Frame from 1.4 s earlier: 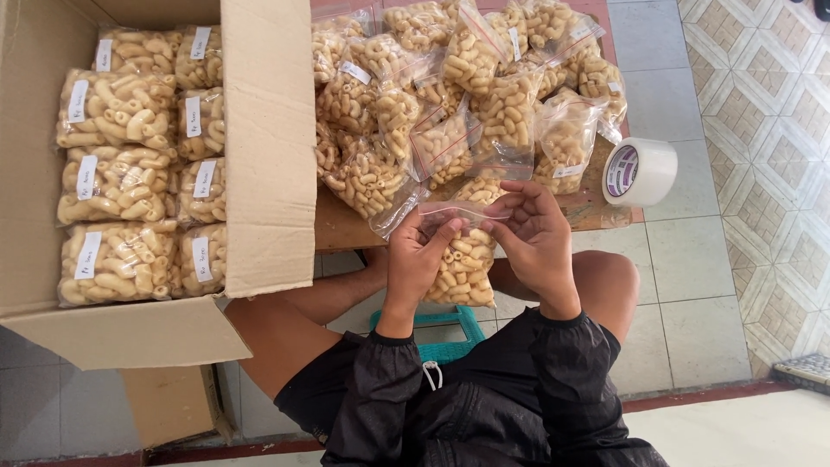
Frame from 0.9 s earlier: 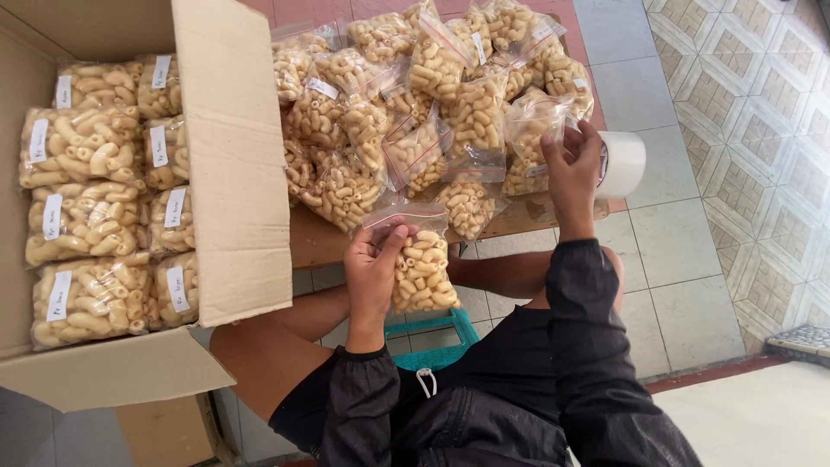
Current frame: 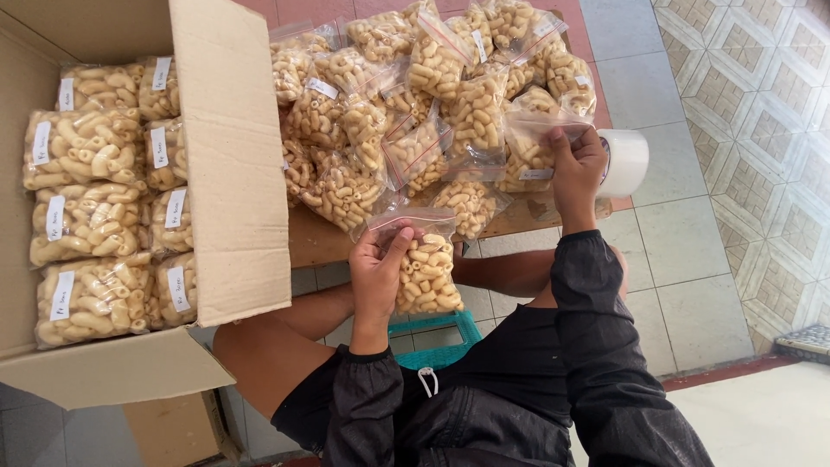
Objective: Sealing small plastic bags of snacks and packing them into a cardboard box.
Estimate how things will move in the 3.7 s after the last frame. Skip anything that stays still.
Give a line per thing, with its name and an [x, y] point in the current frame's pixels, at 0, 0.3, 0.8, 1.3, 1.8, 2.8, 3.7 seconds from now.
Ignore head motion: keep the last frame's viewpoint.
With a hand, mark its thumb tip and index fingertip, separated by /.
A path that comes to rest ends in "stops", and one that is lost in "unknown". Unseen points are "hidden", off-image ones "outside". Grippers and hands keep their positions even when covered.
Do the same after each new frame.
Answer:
clear zip bag of macaroni snacks: [423, 265] [425, 263] [431, 257] [426, 259] [439, 277] [440, 257] [435, 265]
left hand: [410, 229]/[409, 219] [409, 227]/[408, 219] [418, 228]/[416, 217] [386, 231]/[409, 227] [409, 241]/[429, 238] [402, 237]/[407, 234] [413, 257]/[419, 252]
right hand: [558, 128]/[560, 133] [559, 123]/[588, 102] [499, 209]/[513, 171] [446, 251]/[454, 221] [470, 228]/[473, 232] [475, 233]/[475, 230] [431, 257]/[452, 219]

